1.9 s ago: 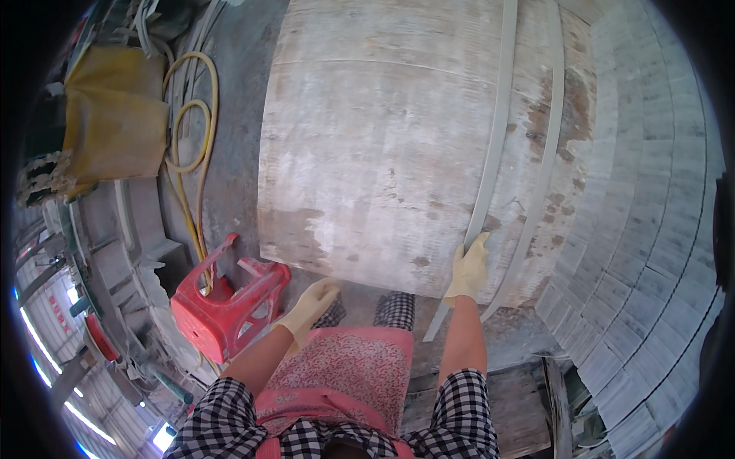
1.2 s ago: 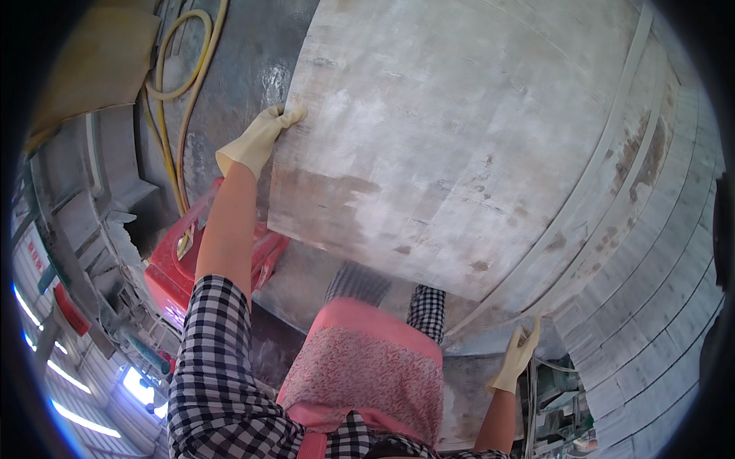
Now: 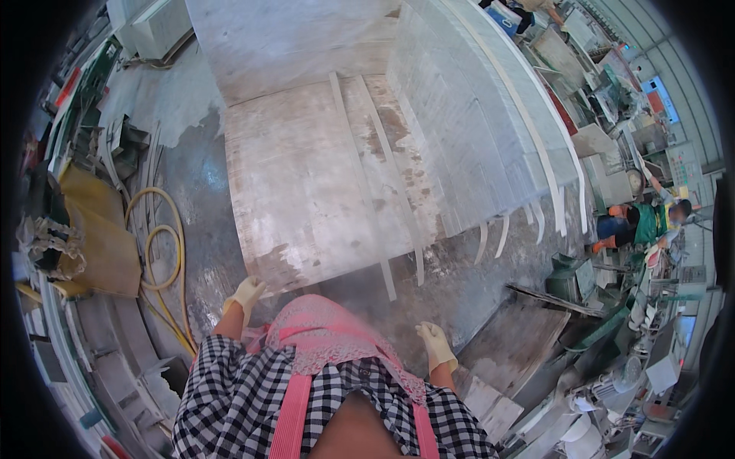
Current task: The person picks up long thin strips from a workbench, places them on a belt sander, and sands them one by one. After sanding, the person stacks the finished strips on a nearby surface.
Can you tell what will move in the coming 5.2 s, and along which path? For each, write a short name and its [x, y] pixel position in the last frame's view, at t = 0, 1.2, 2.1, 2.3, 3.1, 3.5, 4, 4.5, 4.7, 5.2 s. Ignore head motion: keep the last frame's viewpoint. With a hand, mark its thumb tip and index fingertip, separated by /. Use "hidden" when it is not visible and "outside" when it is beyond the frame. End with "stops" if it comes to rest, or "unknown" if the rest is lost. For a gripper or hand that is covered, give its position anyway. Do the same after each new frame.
long white strip: [394, 172] [394, 172] [394, 172] [394, 172] [394, 172] [400, 189] [396, 185] [395, 182] stops
left hand: [265, 283]/[264, 284] [264, 339]/[264, 341] [257, 340]/[257, 343] [259, 339]/[259, 341] [260, 333]/[259, 337] [260, 334]/[259, 339] [260, 329]/[259, 333] [261, 330]/[261, 335] stops
right hand: [421, 326]/[419, 324] [378, 250]/[386, 237] [367, 237]/[364, 222] [367, 233]/[365, 219] [384, 222]/[393, 209] [410, 232]/[417, 227] [412, 234]/[415, 227] [411, 224]/[413, 226] [400, 223]/[408, 211] [370, 233]/[367, 221]

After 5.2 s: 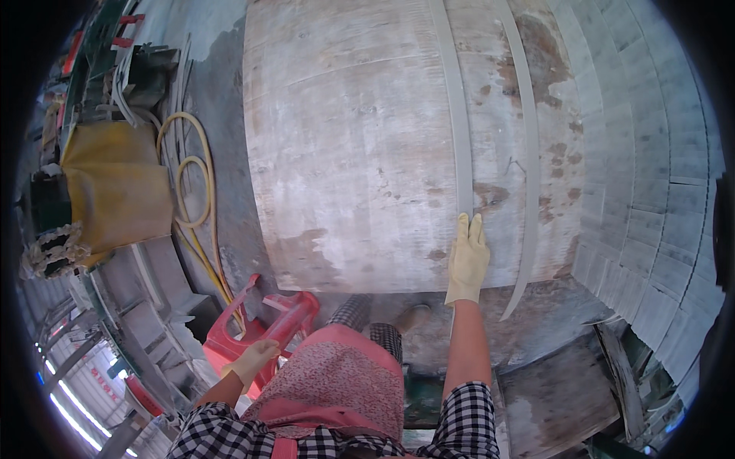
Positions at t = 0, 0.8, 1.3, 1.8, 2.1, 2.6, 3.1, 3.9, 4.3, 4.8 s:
long white strip: [461, 135] [463, 137] [473, 164] stops
left hand: [277, 349]/[278, 344] [281, 347]/[283, 340] [282, 345]/[284, 340] [291, 340]/[295, 334] [306, 335]/[310, 323] [393, 334]/[399, 311] [372, 297]/[369, 287] [363, 293]/[364, 280] [355, 276]/[358, 261] [365, 233]/[352, 235]
right hand: [465, 239]/[467, 216] [467, 239]/[468, 216] [463, 253]/[480, 230] [438, 392]/[440, 388] [459, 407]/[456, 400] [432, 416]/[434, 409] [427, 429]/[420, 428] [447, 417]/[451, 409] [445, 423]/[449, 413] [435, 428]/[440, 419]

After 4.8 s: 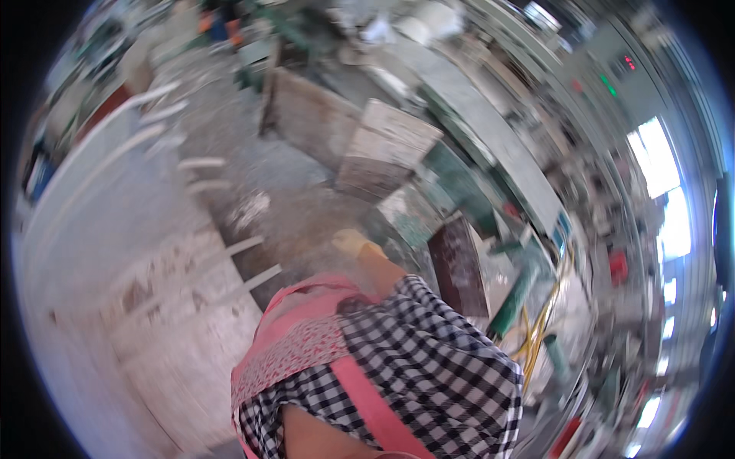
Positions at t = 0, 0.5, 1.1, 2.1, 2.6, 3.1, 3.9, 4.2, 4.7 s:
left hand: [243, 357]/[250, 362] [242, 302]/[243, 311] [339, 238]/[335, 247] [379, 199]/[376, 204] [499, 164]/[497, 158] [496, 185]/[498, 164] [504, 190]/[503, 172] [503, 189]/[502, 171] [507, 179]/[504, 171]
right hand: [334, 243]/[336, 239] [396, 291]/[398, 285] [442, 298]/[437, 299] [521, 270]/[509, 273] [563, 234]/[564, 236] [546, 223]/[554, 222] [549, 219]/[549, 220] [551, 215]/[550, 216] [556, 226]/[556, 225]

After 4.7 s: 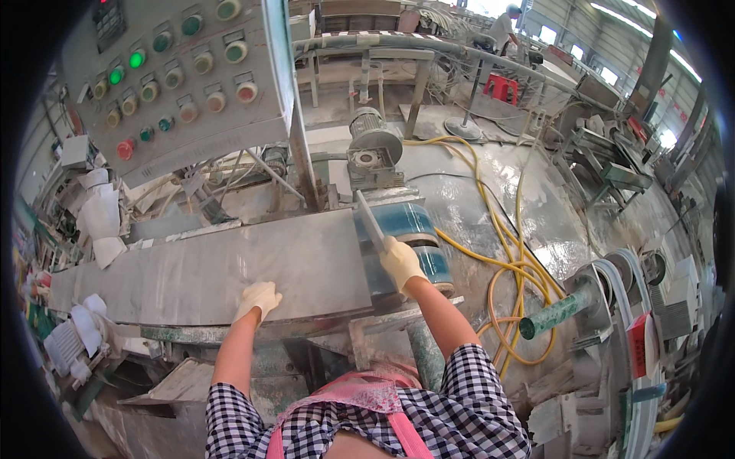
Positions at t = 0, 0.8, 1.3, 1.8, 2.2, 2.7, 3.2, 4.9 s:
stack of grey stone tiles: [377, 235] [376, 237] [361, 245] [344, 245] [346, 244] [333, 247] [324, 243] [327, 241]
grey stone tile: [341, 262] [347, 254] [326, 252] hidden hidden hidden hidden hidden
grey stone tile: hidden hidden [290, 269] [309, 266] [312, 268] [300, 261] hidden hidden
left hand: [278, 294]/[269, 287] [358, 251]/[339, 227] [322, 237]/[313, 235] [337, 258]/[317, 238] [333, 261]/[311, 234] [296, 248]/[294, 245] [311, 269]/[284, 246] [273, 270]/[247, 254]
right hand: [384, 251]/[385, 246] [382, 257]/[384, 253] [365, 254]/[368, 250] [344, 265]/[350, 254] [346, 266]/[354, 252] [336, 264]/[343, 253] [328, 255]/[336, 250] [331, 250]/[342, 244]

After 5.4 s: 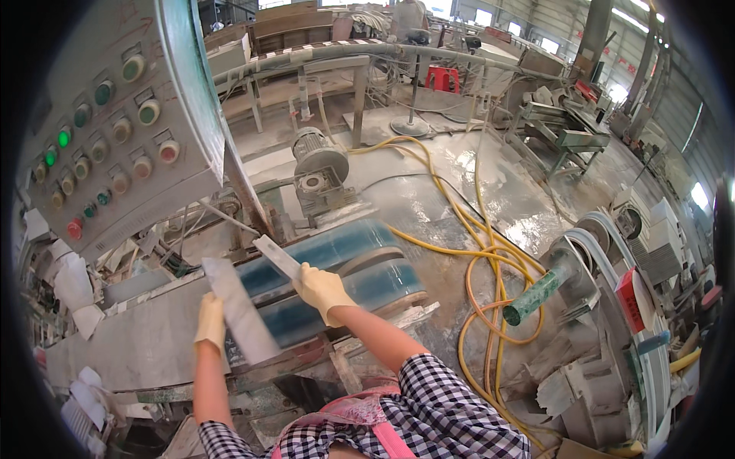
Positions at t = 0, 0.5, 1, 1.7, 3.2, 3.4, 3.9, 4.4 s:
stack of grey stone tiles: [289, 269] [291, 269] [298, 271] [299, 267] [306, 309] [304, 313] [315, 311] [308, 307]
grey stone tile: [186, 330] [186, 330] [205, 324] [244, 309] hidden hidden hidden hidden
left hand: [221, 296]/[226, 297] [257, 283]/[260, 278] [224, 319]/[196, 311] [232, 297]/[238, 295] [273, 319]/[263, 293] [247, 314]/[251, 302] [244, 314]/[250, 301] [238, 309]/[247, 301]
right hand: [297, 279]/[307, 275] [295, 286]/[311, 274] [299, 285]/[315, 270] [300, 279]/[318, 269] [324, 319]/[307, 291] [343, 310]/[334, 268] [349, 310]/[363, 271] [347, 312]/[354, 278]

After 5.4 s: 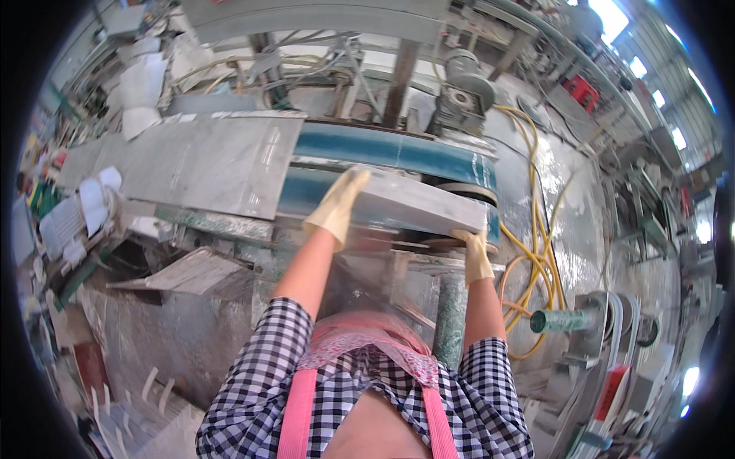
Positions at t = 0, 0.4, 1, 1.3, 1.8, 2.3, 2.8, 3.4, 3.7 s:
stack of grey stone tiles: [416, 204] [421, 205] [414, 217] [426, 202] [363, 253] [244, 414] [211, 458] outside outside
left hand: [366, 172]/[355, 169] [367, 171]/[363, 171] [364, 221]/[355, 187] [375, 212]/[374, 184] [332, 294]/[316, 267] [261, 453]/[252, 440] outside outside outside
right hand: [455, 229]/[460, 209] [454, 227]/[458, 210] [451, 247]/[464, 219] [434, 227]/[433, 216] [373, 248]/[368, 242] [239, 377]/[240, 362] [189, 422]/[184, 408] [171, 456]/[170, 444] outside

